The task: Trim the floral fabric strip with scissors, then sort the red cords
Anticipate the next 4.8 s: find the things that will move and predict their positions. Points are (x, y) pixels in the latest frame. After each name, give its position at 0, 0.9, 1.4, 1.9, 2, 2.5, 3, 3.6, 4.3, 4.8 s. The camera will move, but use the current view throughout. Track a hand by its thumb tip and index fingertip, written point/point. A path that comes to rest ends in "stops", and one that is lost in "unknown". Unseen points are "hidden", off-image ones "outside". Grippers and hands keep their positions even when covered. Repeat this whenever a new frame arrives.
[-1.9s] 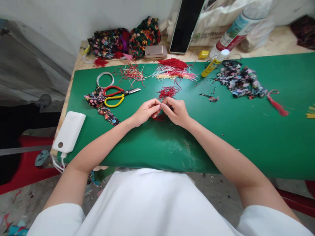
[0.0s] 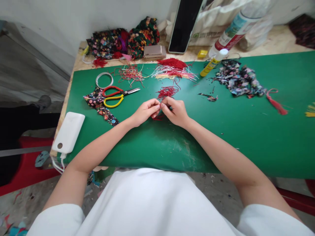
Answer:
right hand: (161, 104)/(164, 109) (161, 104)/(164, 109) (162, 101)/(164, 109) (164, 102)/(163, 107) (164, 103)/(163, 107) (160, 104)/(163, 107) (160, 103)/(163, 107) (160, 103)/(163, 106) (161, 104)/(161, 103) (159, 108)/(160, 107)

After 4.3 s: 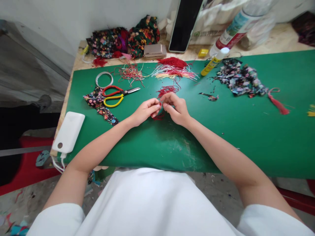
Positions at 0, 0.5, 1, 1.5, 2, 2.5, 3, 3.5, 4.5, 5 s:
small bundle of red cords: (158, 114) (158, 115) (159, 112) (160, 105) (151, 116) (154, 120) (154, 120) (159, 117) stops
left hand: (164, 105)/(158, 107) (166, 106)/(159, 109) (164, 104)/(161, 109) (161, 105)/(159, 108) (149, 100)/(148, 102) (153, 101)/(151, 102) (157, 102)/(153, 105) (166, 98)/(165, 102) (172, 101)/(165, 105) (169, 103)/(165, 105)
right hand: (161, 104)/(161, 103) (159, 108)/(160, 106) (158, 105)/(161, 106) (157, 109)/(157, 117) (153, 119)/(160, 121) (169, 106)/(167, 106) (168, 107)/(168, 109) (170, 104)/(171, 107) (168, 106)/(170, 107) (170, 107)/(171, 110)

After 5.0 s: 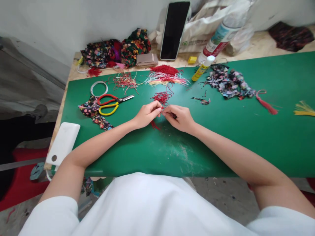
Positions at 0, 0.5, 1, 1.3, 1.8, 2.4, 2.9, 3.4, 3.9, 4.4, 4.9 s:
left hand: (163, 109)/(159, 111) (163, 111)/(160, 113) (163, 111)/(161, 114) (163, 112)/(161, 114) (164, 110)/(160, 113) (164, 111)/(161, 114) (165, 111)/(160, 114) (162, 107)/(158, 111) (160, 100)/(154, 104) stops
right hand: (164, 113)/(165, 116) (164, 112)/(165, 115) (165, 112)/(166, 115) (165, 111)/(166, 114) (164, 112)/(166, 112) (164, 111)/(166, 114) (163, 115)/(160, 110) (159, 118)/(161, 120) (157, 122)/(164, 125) (157, 122)/(164, 125) (165, 108)/(166, 108)

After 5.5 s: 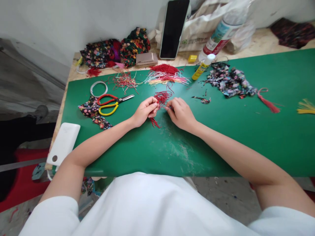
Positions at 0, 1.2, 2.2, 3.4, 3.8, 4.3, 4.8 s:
left hand: (162, 102)/(156, 106) (165, 106)/(161, 110) (165, 107)/(161, 110) (166, 108)/(161, 111) (166, 110)/(161, 113) stops
right hand: (166, 107)/(166, 109) (164, 112)/(163, 113) (162, 114)/(166, 116) (164, 112)/(166, 115) stops

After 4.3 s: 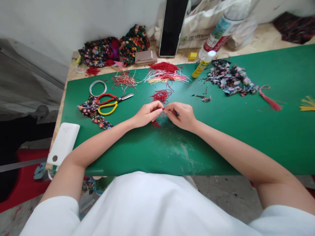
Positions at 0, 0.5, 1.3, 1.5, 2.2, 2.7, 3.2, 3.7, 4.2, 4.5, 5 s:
left hand: (166, 109)/(161, 112) (167, 110)/(161, 112) (161, 100)/(157, 105) (162, 100)/(156, 105) (162, 96)/(156, 103) (164, 99)/(156, 105) (164, 102)/(157, 106) stops
right hand: (164, 110)/(165, 113) (164, 110)/(166, 112) (158, 120)/(165, 124) (158, 122)/(166, 124) (157, 123)/(165, 124) (156, 123)/(164, 124) (163, 108)/(165, 111) (166, 105)/(162, 100) (168, 103)/(161, 101) (167, 104)/(163, 107) (163, 108)/(159, 107)

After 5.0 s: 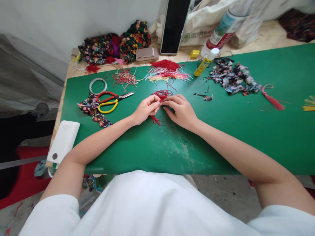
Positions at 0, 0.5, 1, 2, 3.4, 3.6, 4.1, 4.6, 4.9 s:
right hand: (164, 107)/(160, 106) (167, 105)/(162, 107) (170, 104)/(164, 108) (168, 107)/(163, 108) (167, 108)/(163, 110) (166, 108)/(162, 111) (166, 109)/(162, 112) (165, 108)/(161, 106) (165, 107)/(163, 109)

